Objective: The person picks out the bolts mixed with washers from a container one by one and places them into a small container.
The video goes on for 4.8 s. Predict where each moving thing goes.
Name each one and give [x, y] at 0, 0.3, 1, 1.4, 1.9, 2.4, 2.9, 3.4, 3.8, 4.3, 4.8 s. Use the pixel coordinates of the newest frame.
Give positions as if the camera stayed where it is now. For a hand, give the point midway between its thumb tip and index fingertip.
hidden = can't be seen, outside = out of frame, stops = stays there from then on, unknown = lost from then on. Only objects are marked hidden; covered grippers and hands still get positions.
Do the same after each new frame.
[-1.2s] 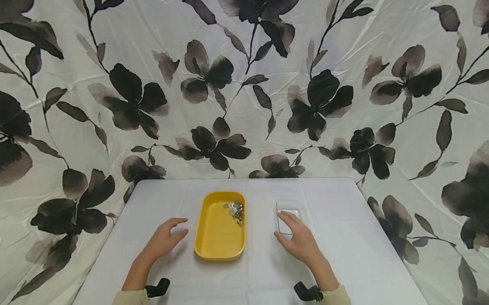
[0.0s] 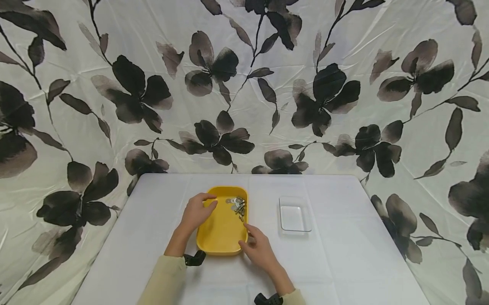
small silver bolt: hidden hidden hidden hidden hidden hidden hidden hidden [240, 202] [246, 204] [253, 205]
left hand: [210, 198] [222, 199] [231, 205] [231, 207] [229, 208] [229, 207] [228, 206] [231, 202] [233, 201] [238, 203] [244, 206]
right hand: [235, 230] [236, 230] [237, 229] [237, 228] [237, 229] [238, 229] [237, 229] [237, 229] [237, 229] [240, 228] [264, 221]

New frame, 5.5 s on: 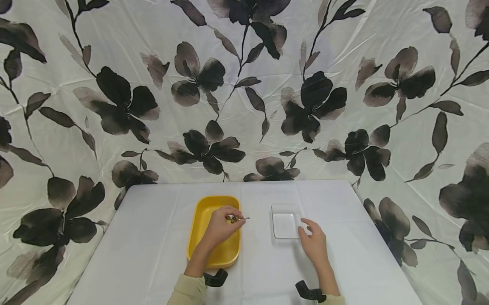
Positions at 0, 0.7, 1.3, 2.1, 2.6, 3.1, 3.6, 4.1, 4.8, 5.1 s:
small silver bolt: [246, 219] [256, 217] [274, 214] [288, 210] [288, 210] [291, 213] [283, 227] stops
left hand: [237, 218] [247, 217] [264, 213] [279, 209] [279, 209] [281, 212] [280, 212] [270, 210] [240, 207] [228, 206]

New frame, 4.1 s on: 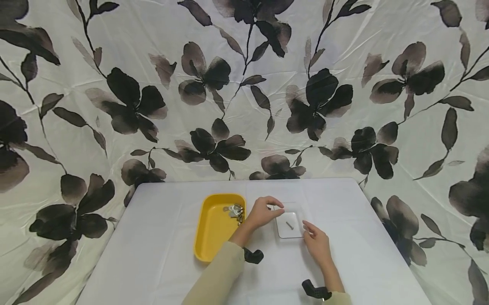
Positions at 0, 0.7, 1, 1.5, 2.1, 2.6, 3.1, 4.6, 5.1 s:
left hand: [276, 207] [246, 205] [233, 203] [223, 205] [222, 205] [227, 212] [228, 216] [228, 212] [232, 210]
right hand: [296, 225] [297, 225] [297, 222] [268, 224] [234, 233] [234, 236] stops

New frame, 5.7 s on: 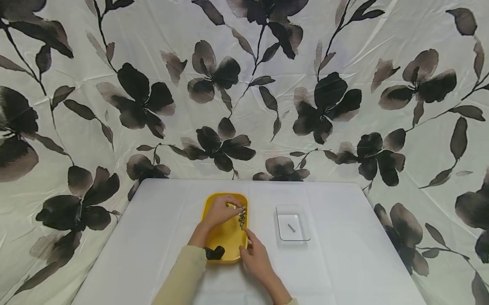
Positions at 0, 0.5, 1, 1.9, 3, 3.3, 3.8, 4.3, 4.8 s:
small silver bolt: [244, 208] [249, 213] [259, 214] [263, 219] [269, 214] [273, 212] [290, 210] [301, 209] [308, 214]
left hand: [234, 208] [237, 213] [244, 211] [247, 216] [250, 214] [255, 212] [269, 209] [280, 210] [287, 213]
right hand: [235, 235] [238, 235] [255, 229] [296, 220] [300, 226] stops

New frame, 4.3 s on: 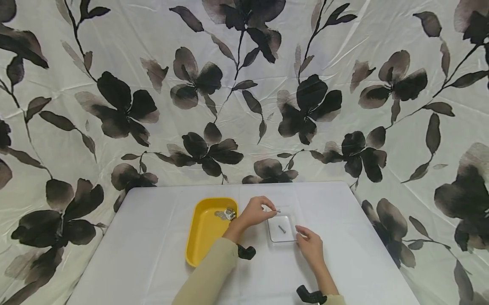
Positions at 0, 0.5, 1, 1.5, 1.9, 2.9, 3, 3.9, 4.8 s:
small silver bolt: [277, 211] [286, 215] [292, 217] [272, 236] stops
left hand: [268, 211] [276, 215] [282, 216] [284, 217] [284, 215] [267, 212] [263, 211] [228, 206] [221, 207]
right hand: [289, 228] [289, 229] [289, 229] [289, 229] [289, 229] [281, 219] [277, 216] [235, 222] [225, 240]

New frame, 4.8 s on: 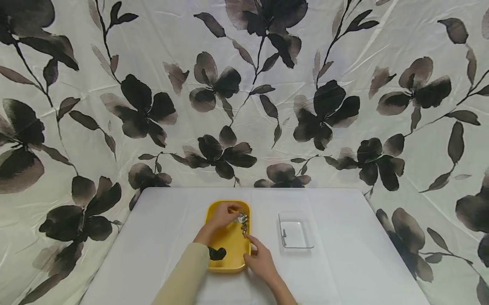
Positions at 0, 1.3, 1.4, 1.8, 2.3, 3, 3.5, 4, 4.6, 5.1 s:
small silver bolt: hidden hidden hidden hidden hidden [242, 214] [243, 220] stops
left hand: [233, 210] [232, 216] [231, 215] [231, 214] [229, 217] [234, 212] [235, 220] stops
right hand: [238, 242] [238, 242] [238, 243] [239, 241] [240, 242] [240, 241] [240, 241] [260, 234] [296, 230] [306, 233]

